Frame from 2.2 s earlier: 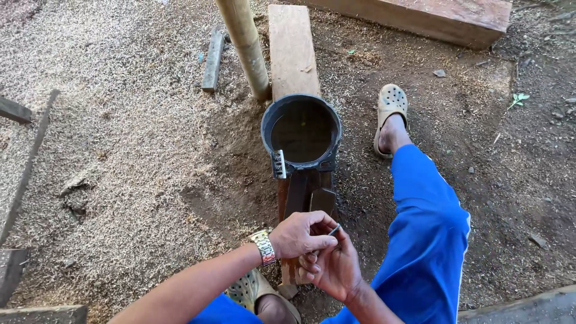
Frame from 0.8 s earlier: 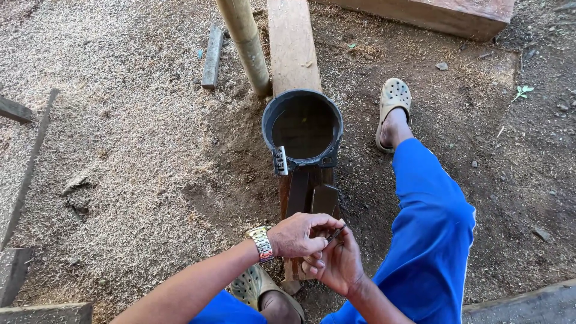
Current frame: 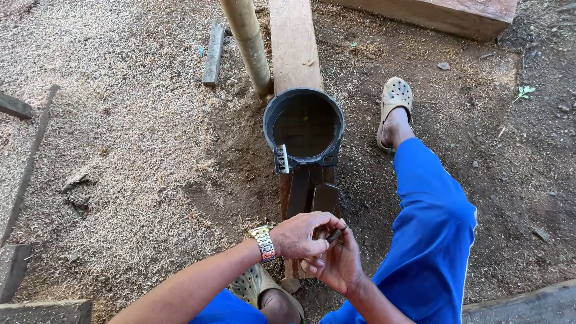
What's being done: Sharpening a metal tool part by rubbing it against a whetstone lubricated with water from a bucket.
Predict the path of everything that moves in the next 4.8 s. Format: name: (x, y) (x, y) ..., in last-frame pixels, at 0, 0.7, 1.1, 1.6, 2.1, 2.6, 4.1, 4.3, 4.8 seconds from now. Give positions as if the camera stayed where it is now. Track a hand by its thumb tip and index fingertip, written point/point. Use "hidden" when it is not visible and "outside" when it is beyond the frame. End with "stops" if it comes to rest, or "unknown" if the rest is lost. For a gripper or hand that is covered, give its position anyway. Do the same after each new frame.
small slotted metal blade: (333, 237) (333, 235) (331, 234) (330, 235) (330, 235) (331, 235) (320, 230) stops
left hand: (325, 244)/(341, 226) (324, 242)/(340, 225) (324, 239)/(338, 225) (324, 239)/(335, 226) (326, 239)/(332, 226) (327, 236)/(330, 227) (322, 223)/(320, 220) (324, 221)/(321, 218) (323, 223)/(326, 218)
right hand: (344, 222)/(316, 231) (344, 222)/(314, 229) (343, 222)/(311, 230) (341, 222)/(309, 231) (340, 221)/(313, 239) (340, 221)/(316, 242) (338, 225)/(323, 231) (317, 249)/(335, 210) (322, 251)/(335, 212)

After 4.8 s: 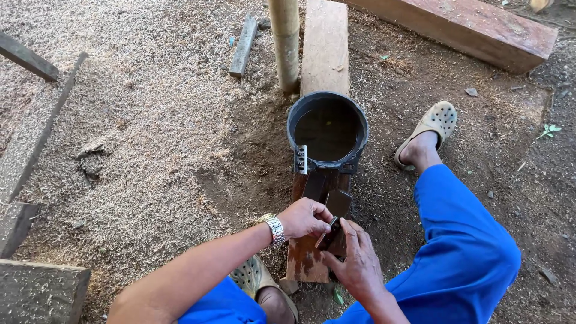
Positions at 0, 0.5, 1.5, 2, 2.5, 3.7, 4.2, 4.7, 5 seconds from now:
small slotted metal blade: (328, 233) (325, 232) (329, 215) (324, 213) (331, 204) (335, 205) (337, 200) (344, 198) (326, 228)
left hand: (329, 229)/(332, 224) (325, 227)/(325, 220) (299, 231)/(298, 226) (286, 232)/(286, 224) (282, 230)/(281, 224) (276, 228)/(274, 220) (274, 225)/(274, 220) stops
right hand: (325, 256)/(344, 219) (320, 254)/(338, 214) (327, 232)/(338, 200) (324, 231)/(330, 198) (329, 221)/(340, 190) (331, 221)/(345, 193) (334, 218)/(346, 194) (341, 214)/(354, 191) (328, 249)/(333, 219)

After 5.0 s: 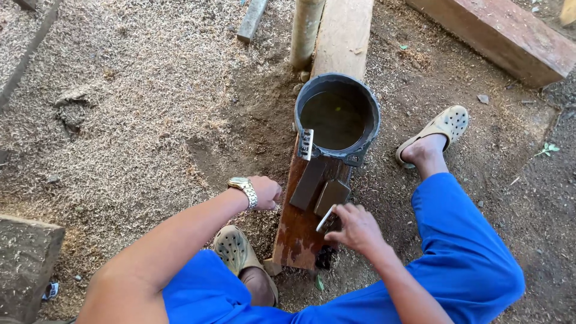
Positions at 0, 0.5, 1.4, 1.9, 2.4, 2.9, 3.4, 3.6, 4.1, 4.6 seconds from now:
small slotted metal blade: (327, 219) (331, 216) (330, 221) (329, 223) (332, 218) (331, 213) (327, 213) (339, 200) (331, 213) (331, 217)
left hand: (273, 207)/(274, 200) (273, 205)/(273, 199) (270, 205)/(269, 201) (269, 207)/(266, 201) (264, 197)/(260, 197) (247, 201)/(242, 197) (224, 206)/(218, 202) (225, 203)/(219, 200) (260, 195)/(256, 192) (336, 219)/(322, 210)
right hand: (326, 240)/(335, 211) (330, 238)/(340, 205) (328, 242)/(340, 209) (327, 244)/(339, 211) (330, 239)/(341, 208) (326, 233)/(341, 204) (324, 232)/(337, 205) (334, 215)/(348, 193) (328, 231)/(340, 202) (326, 229)/(342, 199)

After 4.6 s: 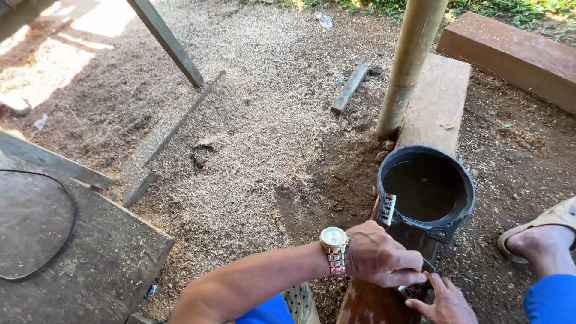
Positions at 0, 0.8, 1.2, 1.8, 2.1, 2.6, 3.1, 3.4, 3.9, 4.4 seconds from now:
left hand: (419, 281)/(404, 269) (373, 315)/(369, 303) (324, 281)/(329, 273) (328, 275)/(333, 266) (386, 265)/(371, 259) (412, 278)/(380, 266) (341, 265)/(341, 256) (345, 270)/(343, 262) (337, 261)/(336, 257) (339, 254)/(338, 251)
right hand: (408, 303)/(430, 273) (400, 303)/(417, 277) (409, 300)/(428, 273) (409, 300)/(428, 277) (406, 299)/(425, 272) (404, 299)/(423, 273) (405, 298)/(425, 271) (408, 298)/(428, 272) (412, 296)/(431, 270) (410, 296)/(432, 269)

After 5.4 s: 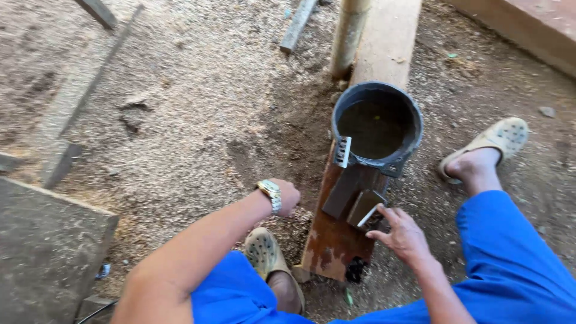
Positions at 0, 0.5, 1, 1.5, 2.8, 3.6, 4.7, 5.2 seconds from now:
small slotted metal blade: (371, 217) (371, 210) (377, 209) (377, 205) (380, 209) (366, 222) (381, 205) (381, 205)
right hand: (369, 235)/(381, 206) (368, 229)/(382, 199) (373, 225)/(390, 199) (373, 224)/(390, 199) (375, 224)/(392, 203) (361, 241)/(378, 216) (377, 221)/(394, 199) (376, 221)/(394, 201)

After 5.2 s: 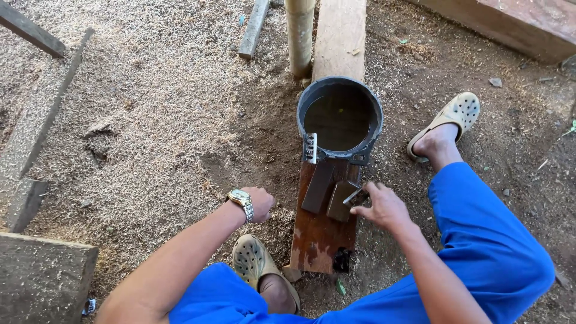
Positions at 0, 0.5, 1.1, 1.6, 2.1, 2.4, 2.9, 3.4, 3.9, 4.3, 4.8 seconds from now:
small slotted metal blade: (356, 196) (350, 204) (347, 208) (354, 199) (359, 199) (380, 189) (344, 227) (332, 229) stops
left hand: (266, 212)/(260, 209) (266, 213)/(259, 209) (264, 211)/(258, 210) (266, 211)/(259, 209) (266, 212)/(261, 209) (273, 214)/(271, 207) (331, 227)/(338, 215) (336, 228)/(333, 225) (330, 226)/(333, 221) (329, 226)/(342, 218) (330, 227)/(340, 218)
right hand: (352, 212)/(367, 190) (347, 223)/(357, 197) (345, 228)/(355, 200) (352, 216)/(365, 192) (355, 213)/(370, 190) (377, 195)/(390, 190) (365, 222)/(336, 233) (348, 226)/(333, 235) (320, 246)/(350, 209) stops

